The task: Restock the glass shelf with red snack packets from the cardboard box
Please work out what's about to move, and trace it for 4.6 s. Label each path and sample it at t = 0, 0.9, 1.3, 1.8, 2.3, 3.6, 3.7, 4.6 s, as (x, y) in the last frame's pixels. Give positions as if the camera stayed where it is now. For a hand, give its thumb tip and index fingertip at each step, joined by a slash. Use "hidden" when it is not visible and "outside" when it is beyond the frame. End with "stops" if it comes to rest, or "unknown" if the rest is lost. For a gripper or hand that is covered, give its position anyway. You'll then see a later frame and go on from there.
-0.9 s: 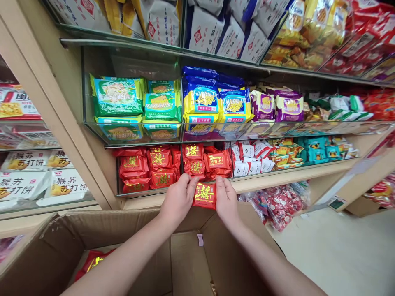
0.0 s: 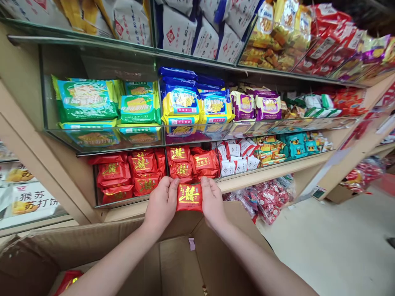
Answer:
red snack packet with gold lettering: (189, 197) (213, 170) (190, 169) (197, 157) hidden hidden hidden hidden
left hand: (178, 182)/(177, 192) (188, 190)/(189, 190) (186, 199)/(190, 196) (180, 198)/(184, 185) (190, 199)/(190, 181) (190, 200)/(189, 181) stops
right hand: (204, 178)/(201, 186) (212, 181)/(220, 171) (189, 180)/(196, 167) (195, 166)/(202, 155) (181, 158)/(185, 149) (190, 153)/(186, 147) (190, 153)/(186, 146) (181, 165)/(182, 151)

